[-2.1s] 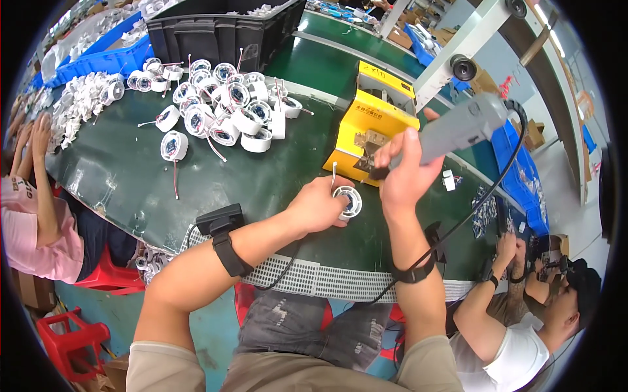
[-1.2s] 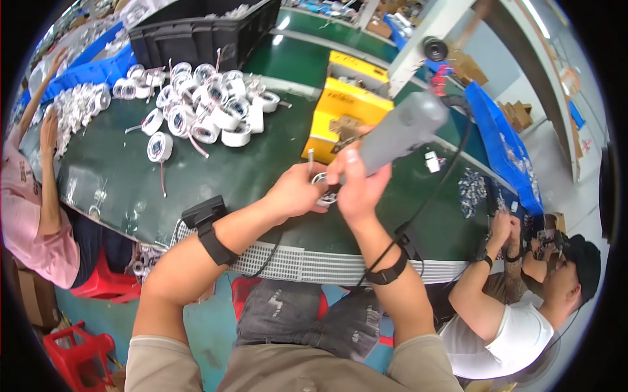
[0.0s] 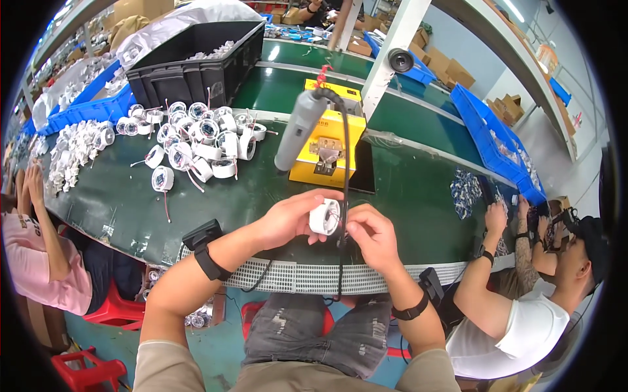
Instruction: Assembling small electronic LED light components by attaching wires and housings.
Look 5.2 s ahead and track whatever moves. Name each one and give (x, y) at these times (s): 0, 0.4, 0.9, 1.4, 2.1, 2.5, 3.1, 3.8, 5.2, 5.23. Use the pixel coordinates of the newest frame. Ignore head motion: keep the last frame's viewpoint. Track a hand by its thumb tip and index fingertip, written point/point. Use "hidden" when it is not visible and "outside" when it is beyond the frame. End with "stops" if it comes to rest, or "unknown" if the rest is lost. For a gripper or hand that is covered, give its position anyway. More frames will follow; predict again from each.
grey electric screwdriver: (299, 130) (299, 130) (299, 130) (299, 130) (299, 130) (299, 130) (394, 109) (385, 111) (336, 132) (336, 132)
round white wired LED housing: (325, 217) (317, 214) (322, 208) (324, 208) (332, 212) (333, 217) (322, 215) (320, 213) (239, 152) (236, 151)
round white wired LED housing: hidden hidden hidden hidden hidden (416, 166) (416, 166) (416, 166) (429, 172) (430, 172)
left hand: (319, 194)/(341, 199) (311, 185)/(329, 207) (317, 188)/(335, 194) (319, 191)/(338, 190) (326, 206)/(346, 188) (337, 217)/(343, 197) (321, 210)/(325, 204) (318, 208)/(321, 203) (236, 143)/(217, 111) (245, 148)/(232, 124)
right hand: (346, 227)/(346, 226) (332, 223)/(337, 222) (349, 225)/(353, 213) (350, 219)/(347, 202) (336, 218)/(341, 207) (343, 211)/(351, 193) (368, 113)/(379, 95) (359, 120)/(364, 106) (420, 157)/(447, 158) (423, 161)/(447, 164)

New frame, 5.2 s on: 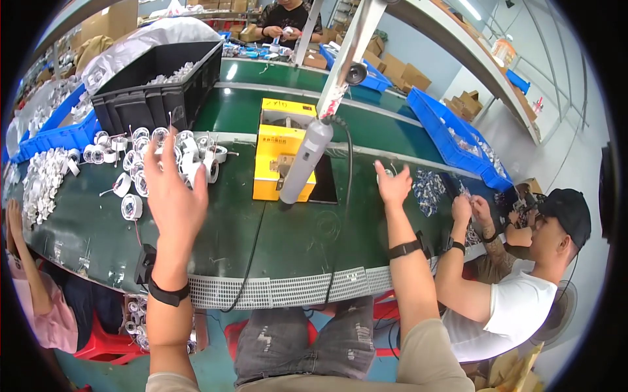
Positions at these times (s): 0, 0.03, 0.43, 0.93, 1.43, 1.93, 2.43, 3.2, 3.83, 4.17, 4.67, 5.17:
grey electric screwdriver: (306, 162) (306, 162) (306, 162) (306, 162) (306, 162) (306, 162) (306, 162) (290, 150) (339, 118) (339, 121) stops
round white wired LED housing: (200, 178) (198, 176) (223, 195) stops
round white wired LED housing: (387, 176) (388, 177) (292, 223) (279, 221) (278, 225) (277, 217) (289, 225) (280, 228) (277, 227) (277, 227) (275, 225) (274, 223)
left hand: (197, 169)/(177, 139) (206, 173)/(192, 150) (291, 217)/(297, 208) (287, 224)/(285, 210) (266, 202)/(289, 213) (266, 199)/(284, 198) (285, 220)/(298, 207) (284, 224)/(290, 214) (281, 221)/(286, 216) (280, 221)/(285, 218) (277, 218)/(283, 216) (277, 217)/(282, 214)
right hand: (376, 163)/(403, 160) (380, 167)/(405, 166) (293, 235)/(298, 203) (301, 221)/(297, 234) (294, 239)/(301, 246) (310, 226)/(311, 212) (296, 231)/(295, 220) (279, 183)/(295, 155) (312, 125)/(318, 112) (312, 126)/(317, 115) (313, 128)/(318, 116) (312, 132)/(316, 120)

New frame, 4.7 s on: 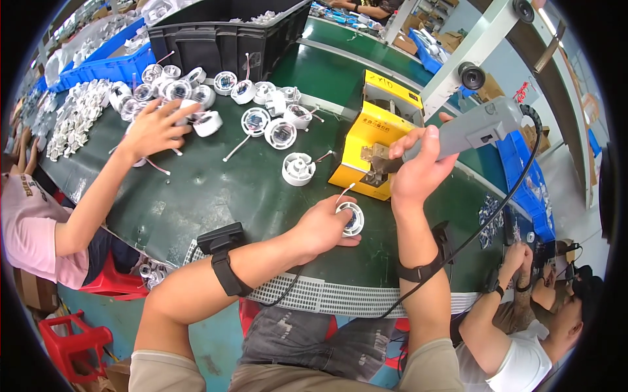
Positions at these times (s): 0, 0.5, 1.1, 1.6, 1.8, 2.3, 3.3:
grey electric screwdriver: (463, 133) (462, 135) (447, 177) (451, 178) (449, 178) (448, 176) (442, 193)
round white wired LED housing: (348, 219) (348, 216) (349, 216) (349, 214) (350, 214) (350, 214) (330, 201)
left hand: (351, 210)/(355, 207) (352, 209)/(356, 205) (351, 207)/(358, 205) (354, 206)/(358, 202) (353, 207)/(357, 201) (355, 206)/(358, 203) (333, 200)/(331, 185)
right hand: (432, 128)/(437, 114) (431, 133)/(435, 118) (412, 178)/(416, 151) (416, 178)/(418, 152) (415, 178)/(417, 151) (415, 175)/(416, 150) (397, 205)/(403, 166)

